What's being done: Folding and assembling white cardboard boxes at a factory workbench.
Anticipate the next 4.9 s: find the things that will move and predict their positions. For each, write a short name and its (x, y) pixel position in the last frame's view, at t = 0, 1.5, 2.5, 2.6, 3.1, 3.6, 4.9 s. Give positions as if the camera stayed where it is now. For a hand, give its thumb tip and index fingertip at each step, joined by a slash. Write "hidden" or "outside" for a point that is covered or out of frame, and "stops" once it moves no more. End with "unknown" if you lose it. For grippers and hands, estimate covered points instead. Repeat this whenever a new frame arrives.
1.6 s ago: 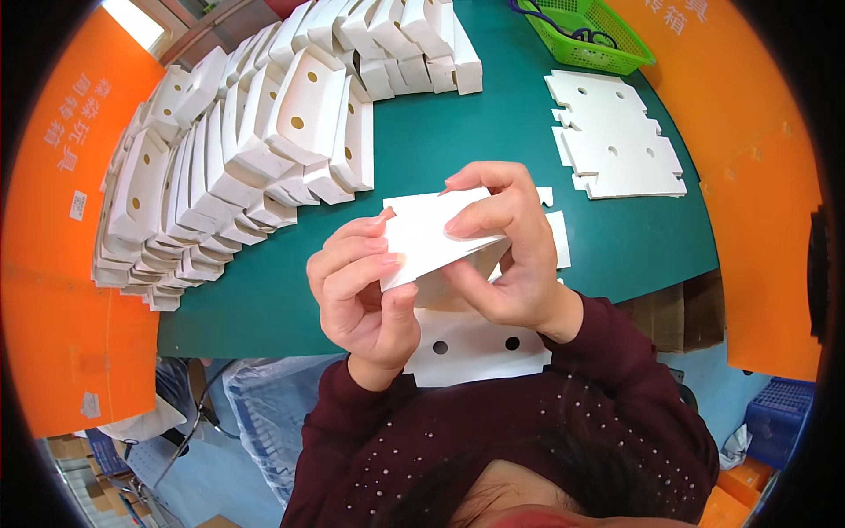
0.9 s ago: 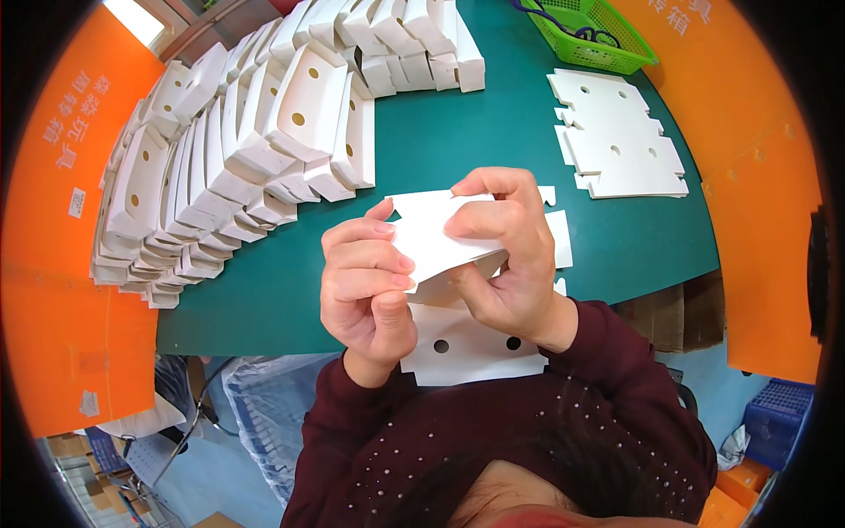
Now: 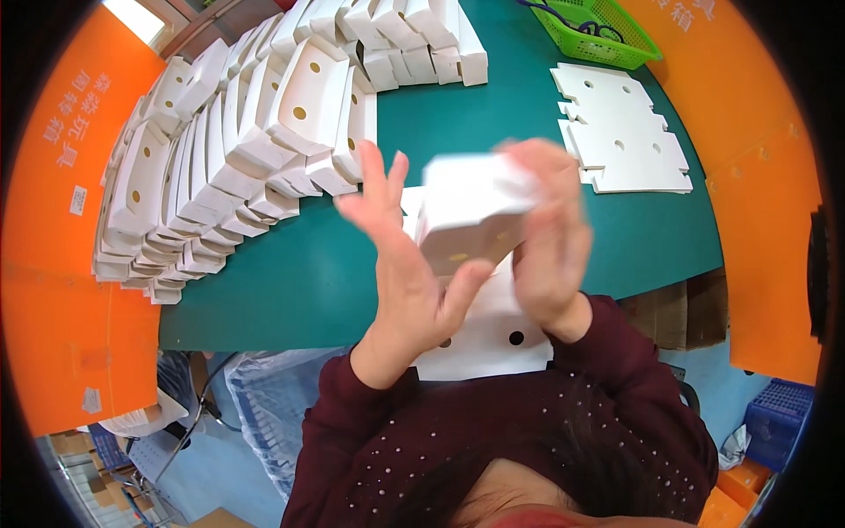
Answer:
white cardboard box with round holes: (473, 214) (456, 268) (467, 269) (467, 269) (471, 268) (472, 263) (462, 269)
left hand: (478, 245)/(369, 172) (414, 257)/(413, 216) (456, 273)/(455, 262) (456, 269)/(455, 257) (467, 269)/(452, 254) (462, 268)/(466, 250) (444, 306)/(426, 286)
right hand: (532, 216)/(502, 152) (502, 295)/(537, 228) (516, 279)/(504, 240) (507, 282)/(501, 253) (512, 268)/(501, 256) (516, 245)/(495, 239) (457, 282)/(462, 251)

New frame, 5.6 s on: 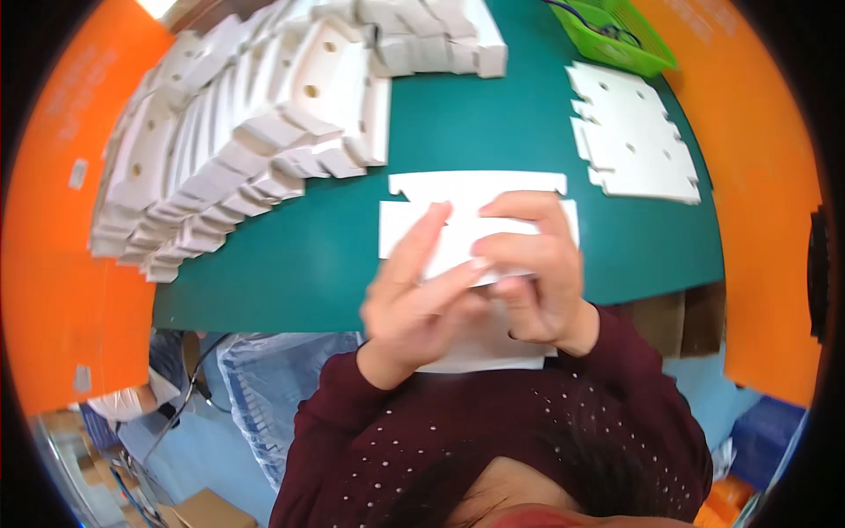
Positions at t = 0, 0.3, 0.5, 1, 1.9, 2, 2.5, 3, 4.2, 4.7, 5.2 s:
white cardboard box with round holes: (469, 261) (525, 228) (199, 99) (154, 144) stops
white cardboard box with round holes: (469, 195) (469, 195) (469, 195) (480, 270) (476, 263) (478, 262) (489, 255) (487, 247) (499, 265) (489, 264) (492, 254)
left hand: (484, 291)/(473, 256) (436, 282)/(442, 233) (196, 173)/(164, 137) (147, 162)/(113, 145) (422, 359)/(447, 337) (422, 353)/(436, 343) (423, 325)/(429, 306) (435, 364)/(462, 329) (435, 309)/(436, 287) (451, 266)/(442, 252) (452, 223)/(441, 223)
right hand: (494, 300)/(485, 246) (637, 211)/(632, 138) (527, 280)/(538, 176) (523, 367)/(496, 343) (529, 337)/(535, 327) (533, 336)/(537, 324) (537, 303)/(544, 295) (553, 340)/(551, 321) (524, 299)/(531, 285) (492, 250)/(496, 233) (495, 212)/(495, 203)

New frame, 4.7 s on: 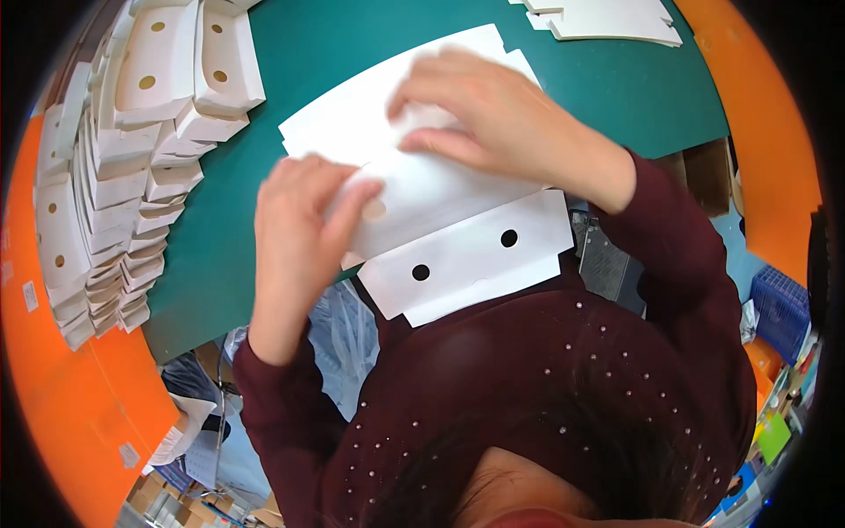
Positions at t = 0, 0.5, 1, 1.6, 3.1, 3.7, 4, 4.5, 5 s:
white cardboard box with round holes: (416, 165) (423, 149) (425, 155) (356, 44) (291, 161) (281, 141) (304, 128) (299, 137) (400, 61)
left hand: (370, 186)/(354, 172) (360, 130)/(351, 135) (368, 122)/(347, 124) (161, 151)/(64, 181) (333, 154)/(247, 149) (294, 174)/(184, 149) (306, 257)/(276, 201) (320, 203)/(286, 171) (325, 148)/(274, 109)
right hand: (416, 145)/(414, 122) (407, 96)/(406, 86) (416, 94)/(413, 96) outside (410, 94)/(350, 105) (366, 93)/(304, 70) (332, 143)/(317, 79) (338, 162)/(293, 102) outside

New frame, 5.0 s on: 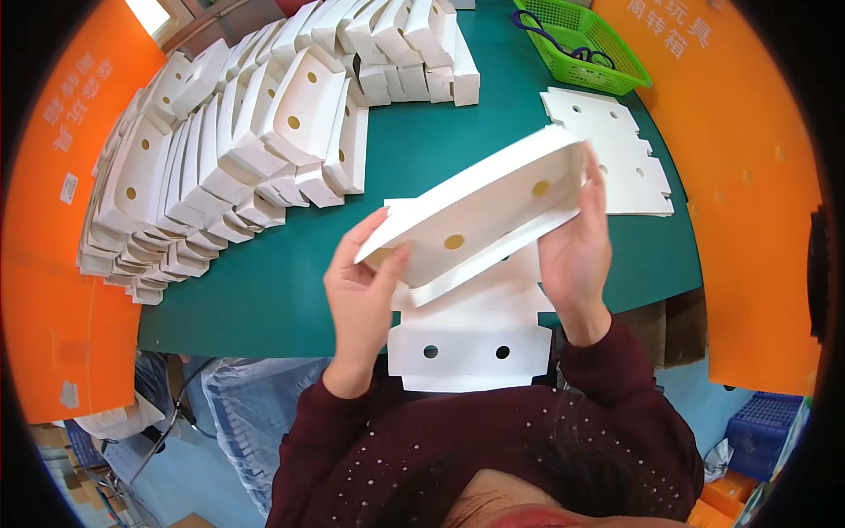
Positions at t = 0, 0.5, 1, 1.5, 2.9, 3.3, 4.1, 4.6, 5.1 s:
white cardboard box with round holes: (482, 214) (463, 243) (465, 265) (467, 269) (458, 256) (453, 276) (471, 265) (460, 298) (449, 300)
left hand: (413, 251)/(387, 207) (409, 240)/(340, 153) (447, 274)/(428, 245) (463, 270)/(436, 245) (450, 283)/(358, 198) (449, 342)/(448, 296) (448, 300)/(409, 183) (388, 272)/(381, 227) (398, 270)/(411, 256)
right hand: (601, 181)/(580, 143) (475, 272)/(523, 183) (520, 264)/(513, 222) (511, 281)/(492, 255) (487, 270)/(491, 257) (469, 281)/(461, 256) (457, 288)/(463, 207) (471, 273)/(458, 257) (490, 275)/(466, 263)

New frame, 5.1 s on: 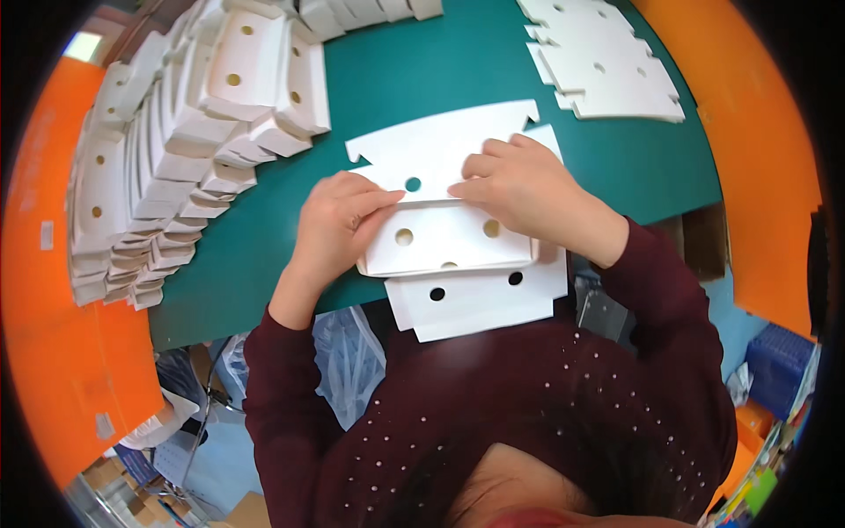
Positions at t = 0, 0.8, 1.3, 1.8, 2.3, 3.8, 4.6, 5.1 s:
white cardboard box with round holes: (446, 235) (118, 176) (114, 166) stops
white cardboard box with round holes: (473, 284) (466, 227) (460, 223) (446, 213) (442, 215) (419, 96) (389, 210) (399, 240)
left hand: (387, 211)/(398, 193) (108, 210)/(90, 224) (426, 325)/(446, 287) (415, 283)/(421, 260) (396, 195)/(387, 206) (372, 180)/(271, 119) (348, 202)/(299, 159) (373, 234)/(368, 238)
right hand: (491, 201)/(462, 191) (521, 261)/(497, 230) (542, 295)/(541, 286) (496, 243)/(498, 227) (443, 178)/(445, 148) (551, 87)/(550, 94) (488, 220)/(487, 218) (502, 286)/(498, 209)

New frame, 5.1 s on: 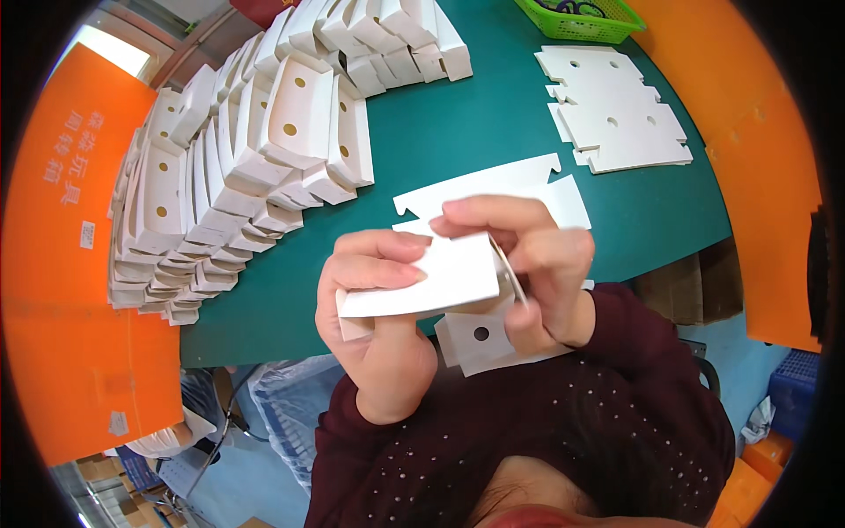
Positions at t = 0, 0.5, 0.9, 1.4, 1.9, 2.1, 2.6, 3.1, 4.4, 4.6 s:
white cardboard box with round holes: (429, 280) (442, 270) (445, 261) (442, 250) (450, 250) (445, 244) (444, 252) (443, 244) (478, 285) (425, 236)
left hand: (409, 274)/(406, 276) (453, 268)/(415, 257) (457, 259)/(417, 248) (448, 256)/(415, 239) (465, 260)/(430, 216) (442, 269)/(376, 224) (439, 291)/(424, 282) (428, 306)/(437, 273) (389, 273)/(380, 240) (313, 273)/(316, 216)
right hand: (512, 315)/(508, 254) (528, 272)/(487, 249) (521, 259)/(487, 242) (501, 248)/(509, 233) (493, 249)/(498, 236) (468, 261)/(471, 239) (471, 250)/(447, 236) (461, 261)/(443, 240) (518, 238)/(518, 237) (523, 229)/(530, 224)

